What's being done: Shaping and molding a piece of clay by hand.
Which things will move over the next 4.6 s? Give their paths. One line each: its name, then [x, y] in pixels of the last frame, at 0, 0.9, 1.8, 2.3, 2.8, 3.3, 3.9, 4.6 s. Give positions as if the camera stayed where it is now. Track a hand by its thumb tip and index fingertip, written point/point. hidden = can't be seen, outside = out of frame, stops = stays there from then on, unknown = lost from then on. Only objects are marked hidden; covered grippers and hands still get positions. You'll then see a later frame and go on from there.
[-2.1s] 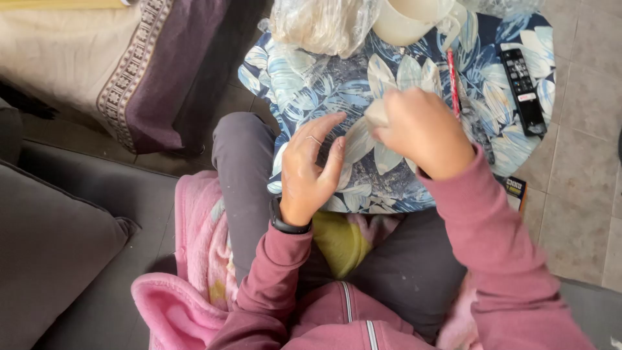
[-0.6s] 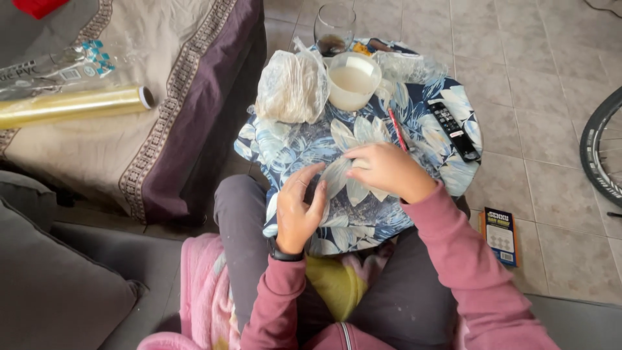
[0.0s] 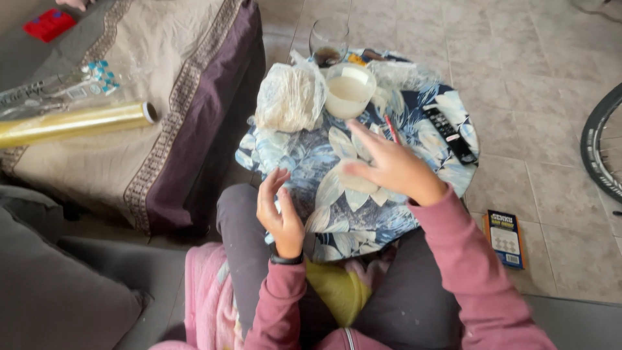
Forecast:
lump of beige clay: [358, 177] [365, 175] [351, 168] [383, 186] [368, 183] [353, 180] [389, 188] hidden
left hand: [282, 189]/[279, 168] [318, 183]/[320, 167] [293, 197]/[298, 170] [298, 199]/[310, 172] [305, 202]/[304, 177] [300, 204]/[302, 179] [306, 202]/[310, 181] [287, 207]/[295, 182]
right hand: [342, 167]/[351, 123] [364, 178]/[356, 158] [343, 157]/[328, 136] [402, 200]/[386, 166] [311, 175]/[306, 154] [353, 180]/[338, 169] [389, 203]/[392, 168] [302, 198]/[283, 168]

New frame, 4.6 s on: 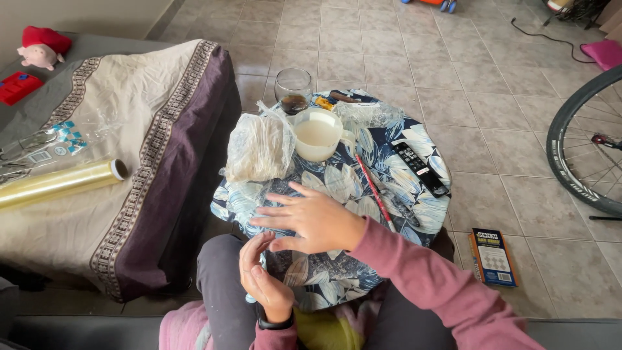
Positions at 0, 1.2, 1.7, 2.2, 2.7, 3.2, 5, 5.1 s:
lump of beige clay: hidden [345, 216] [342, 233] [334, 208] [343, 221] [343, 221] [343, 221] hidden
left hand: [257, 265]/[265, 235] [295, 245]/[289, 218] [299, 244]/[293, 221] [283, 243]/[288, 222] [278, 241]/[286, 215] [286, 239]/[291, 213] [343, 214]/[327, 181] [382, 207]/[371, 169]
right hand: [273, 252]/[252, 221] [353, 233]/[356, 200] [334, 246]/[326, 213] [321, 223]/[318, 178] [315, 205]/[299, 166] [304, 220]/[287, 198] [473, 149]/[444, 104] [526, 158]/[493, 105]

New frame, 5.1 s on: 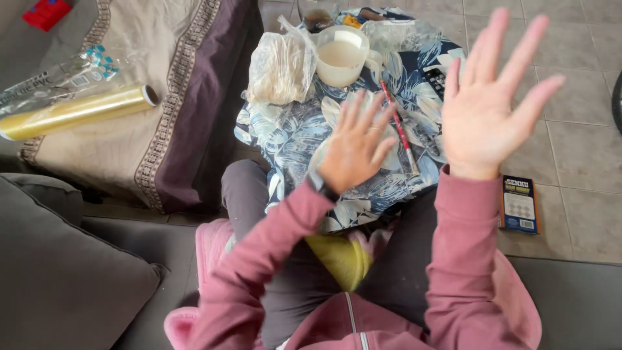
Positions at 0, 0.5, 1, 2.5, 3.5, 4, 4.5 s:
left hand: [393, 142]/[386, 102] [394, 144]/[408, 112] [392, 148]/[405, 115] [365, 154]/[367, 127] [366, 175]/[359, 141] [364, 182]/[352, 156] [364, 186]/[351, 162]
right hand: [558, 86]/[533, 23] [545, 107]/[536, 60] [548, 115]/[543, 65] [363, 146]/[370, 123] [428, 119]/[417, 106] [458, 83]/[444, 81] [459, 81]/[441, 83]

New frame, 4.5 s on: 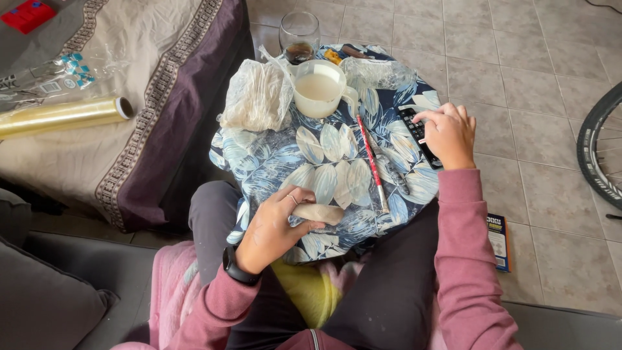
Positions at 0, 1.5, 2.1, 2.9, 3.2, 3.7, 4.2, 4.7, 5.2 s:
lump of beige clay: [317, 214] [349, 192] [328, 175] [277, 177] [273, 176] [275, 191] [306, 216] [313, 221] [312, 227]
left hand: [326, 228]/[313, 202] [345, 211]/[348, 179] [330, 199]/[326, 169] [285, 189]/[271, 168] [281, 186]/[265, 169] [287, 204]/[268, 185] [313, 220]/[301, 215] [310, 217]/[314, 219] [317, 220]/[310, 219]
right hand: [433, 123]/[416, 124] [347, 208]/[355, 195] [338, 195]/[356, 185] [311, 215]/[294, 204] [324, 227]/[297, 212] [345, 240]/[318, 226] [368, 237]/[343, 220] [341, 238]/[323, 218] [322, 233]/[312, 210]

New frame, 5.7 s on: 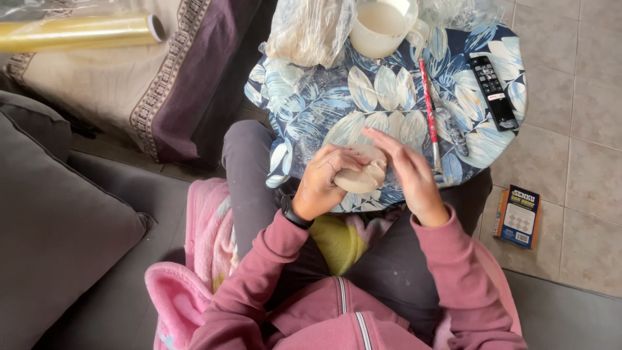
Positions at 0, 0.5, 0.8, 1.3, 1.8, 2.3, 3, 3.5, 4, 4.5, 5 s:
lump of beige clay: [363, 170] [354, 168] [384, 159] [405, 145] [401, 145] [413, 146] [399, 142] [475, 139] [396, 146] [380, 138] [355, 145]
left hand: [364, 169]/[358, 169] [359, 168]/[347, 157] [368, 167]/[387, 134] [394, 166]/[405, 84] [409, 164]/[399, 141] [409, 90]/[429, 82] [358, 69]/[395, 63] [374, 119]/[397, 117] [402, 161]/[410, 125] [383, 154]/[391, 114] [359, 178]/[336, 100]
right hand: [393, 154]/[365, 135] [363, 203]/[342, 168] [424, 172]/[415, 122] [416, 152]/[417, 132] [434, 123]/[411, 85] [476, 114]/[443, 92] [389, 136]/[392, 107] [483, 137]/[503, 122] [436, 136]/[409, 97] [407, 122]/[391, 100] [351, 167]/[341, 127]

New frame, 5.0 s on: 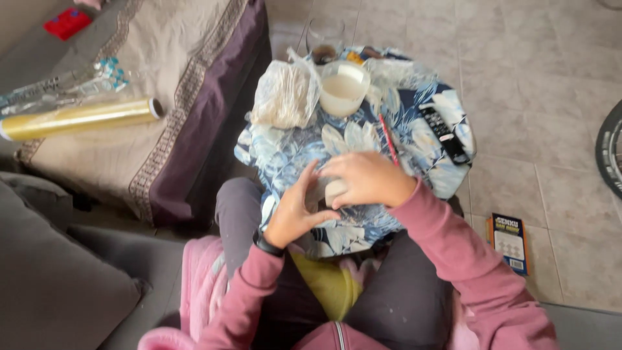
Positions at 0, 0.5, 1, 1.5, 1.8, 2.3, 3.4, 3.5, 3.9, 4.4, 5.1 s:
lump of beige clay: [335, 192] [387, 165] [365, 188] [376, 191] [382, 192] [393, 195] [387, 203] [388, 203] [393, 202] [396, 204] [394, 208]
left hand: [342, 219]/[314, 157] [336, 222]/[309, 145] [335, 152]/[352, 139] [416, 170]/[411, 146] [415, 179]/[405, 176] [376, 157]/[383, 145] [406, 209]/[387, 209] [402, 209]/[390, 208] [401, 214]/[404, 195] [408, 215]/[406, 193] [401, 218]/[400, 194]
right hand: [335, 210]/[321, 178] [384, 168]/[383, 136] [376, 176]/[368, 147] [427, 188]/[413, 167] [429, 187]/[430, 150] [446, 195]/[430, 147] [395, 220]/[387, 196] [398, 220]/[389, 195] [407, 221]/[401, 192] [418, 222]/[414, 191] [430, 213]/[419, 182]

